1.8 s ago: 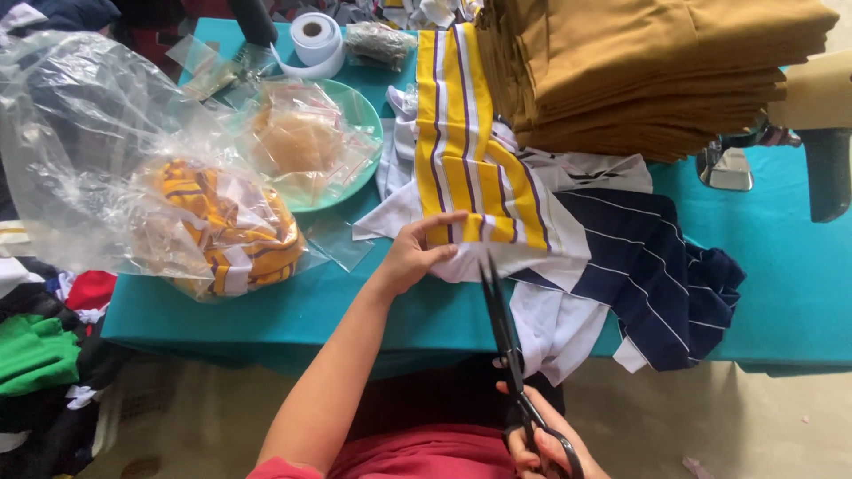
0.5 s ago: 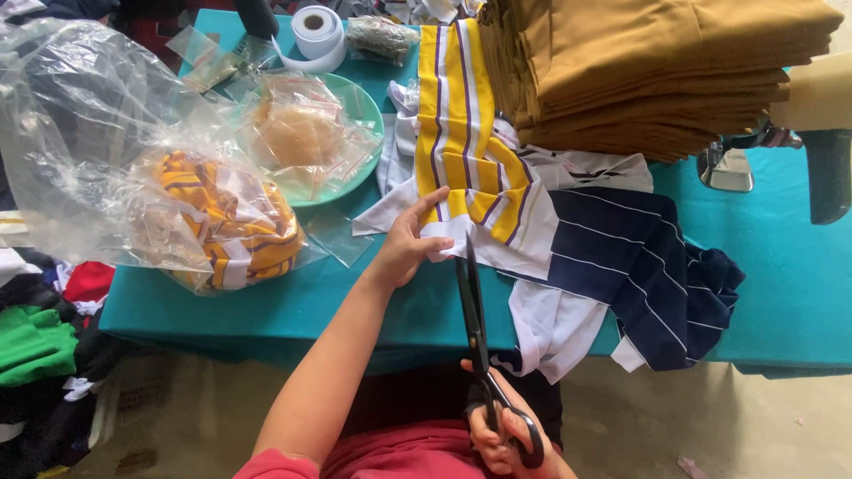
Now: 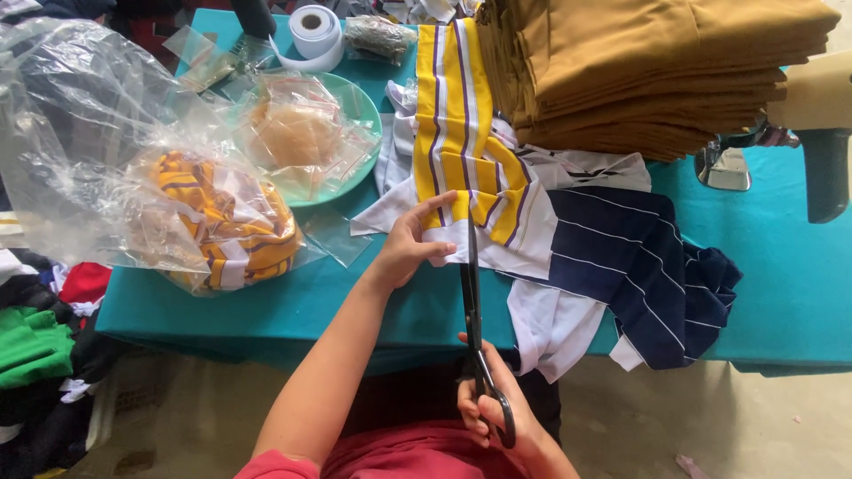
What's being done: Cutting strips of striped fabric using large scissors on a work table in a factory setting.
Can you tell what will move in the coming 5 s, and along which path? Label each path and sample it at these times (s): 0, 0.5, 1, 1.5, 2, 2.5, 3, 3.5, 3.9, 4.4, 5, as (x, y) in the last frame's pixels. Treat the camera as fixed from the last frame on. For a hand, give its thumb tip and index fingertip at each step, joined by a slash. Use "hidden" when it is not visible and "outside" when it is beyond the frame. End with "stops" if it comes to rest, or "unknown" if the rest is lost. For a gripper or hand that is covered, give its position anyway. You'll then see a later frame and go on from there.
large black scissors: (477, 341) (478, 317) (483, 243) (464, 251) stops
yellow fabric with white and purple stripes: (469, 162) (465, 159) (464, 130) (460, 128) (458, 125) stops
left hand: (458, 246)/(457, 199) (452, 218)/(453, 184) (455, 169)/(444, 115) (449, 172)/(437, 116) (453, 180)/(442, 121) (442, 175)/(442, 129) (433, 157)/(435, 127) (436, 164)/(438, 129) (440, 172)/(441, 126) (446, 180)/(445, 129) (446, 178)/(447, 128)
right hand: (469, 399)/(459, 336) (493, 376)/(461, 330) (510, 281)/(468, 257) (465, 300)/(453, 264) (465, 298)/(454, 262) (454, 304)/(452, 269) (450, 308)/(449, 269) (455, 308)/(450, 272) (458, 312)/(451, 273) (454, 308)/(451, 274) (449, 306)/(448, 273)

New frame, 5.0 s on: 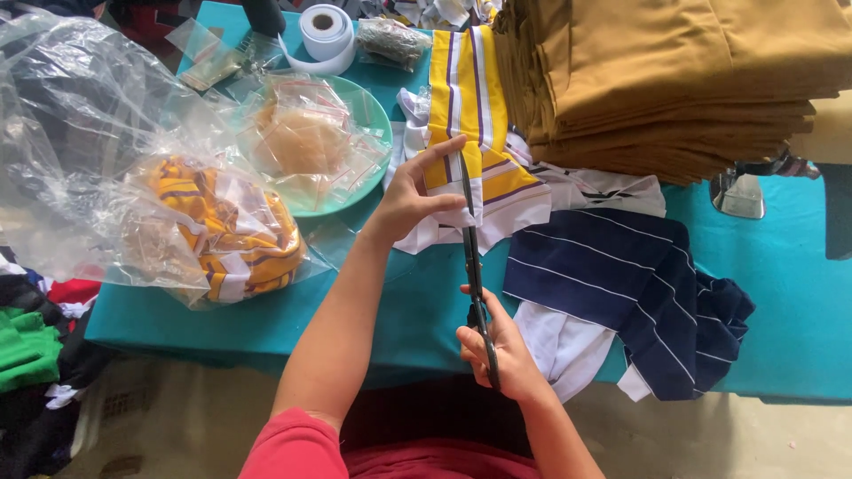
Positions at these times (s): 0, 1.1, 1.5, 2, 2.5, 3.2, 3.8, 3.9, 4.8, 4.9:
large black scissors: (475, 275) (473, 276) (477, 278) (475, 280) (477, 279) (475, 279) (488, 353) (489, 354) (486, 361) (486, 361)
yellow fabric with white and purple stripes: (474, 141) (475, 138) (478, 140) (476, 141) (473, 140) (473, 142) (475, 172) (477, 175) (470, 178) (470, 179)
left hand: (463, 198)/(465, 145) (454, 178)/(460, 144) (460, 193)/(461, 140) (459, 208)/(458, 148) (459, 210)/(459, 147) (459, 208)/(459, 148) (486, 281)/(488, 220) (489, 292)/(491, 223) (472, 285)/(475, 230) (469, 276)/(474, 227)
right hand: (458, 330)/(457, 293) (462, 335)/(459, 294) (471, 341)/(462, 297) (467, 348)/(460, 298) (461, 338)/(459, 297) (457, 335)/(458, 298) (481, 429)/(470, 371) (480, 429)/(469, 372) (467, 430)/(466, 376) (469, 432)/(466, 376)

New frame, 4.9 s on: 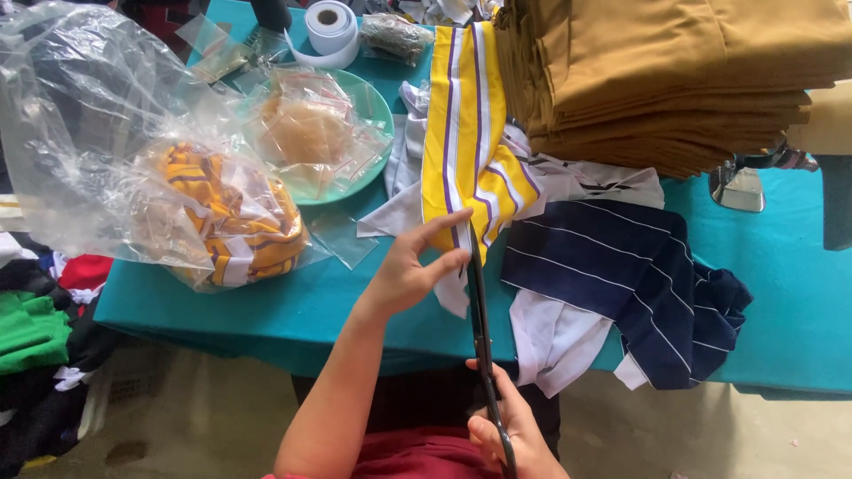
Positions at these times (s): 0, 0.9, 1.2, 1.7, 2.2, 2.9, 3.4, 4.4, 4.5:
left hand: (466, 262)/(471, 214) (473, 284)/(467, 212) (473, 289)/(468, 216) (463, 262)/(466, 216) (470, 267)/(465, 204) (475, 281)/(466, 211) (466, 266)/(465, 210) (476, 284)/(469, 212) (474, 283)/(468, 212)

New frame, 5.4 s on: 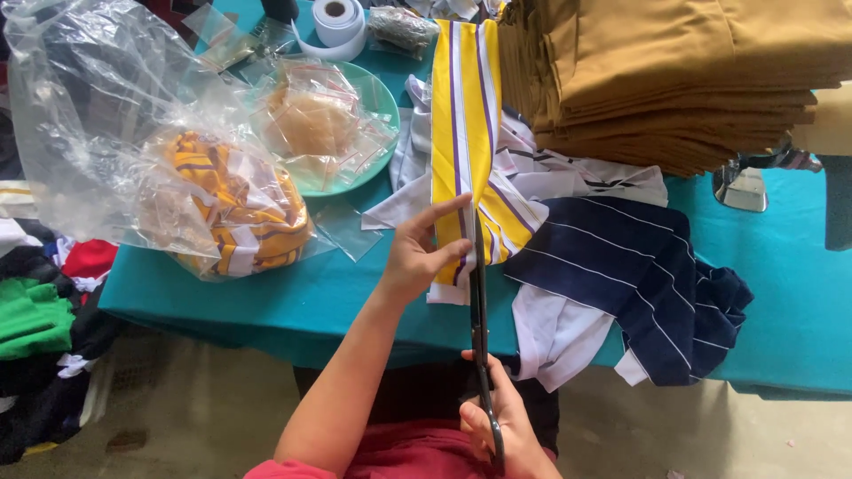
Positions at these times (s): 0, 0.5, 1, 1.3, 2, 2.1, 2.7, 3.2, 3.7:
left hand: (468, 244)/(467, 201) (481, 280)/(472, 202) (480, 284)/(470, 204) (478, 287)/(470, 206) (469, 252)/(467, 195) (473, 263)/(470, 197) (478, 280)/(467, 202) (477, 283)/(465, 204) (461, 247)/(463, 210)

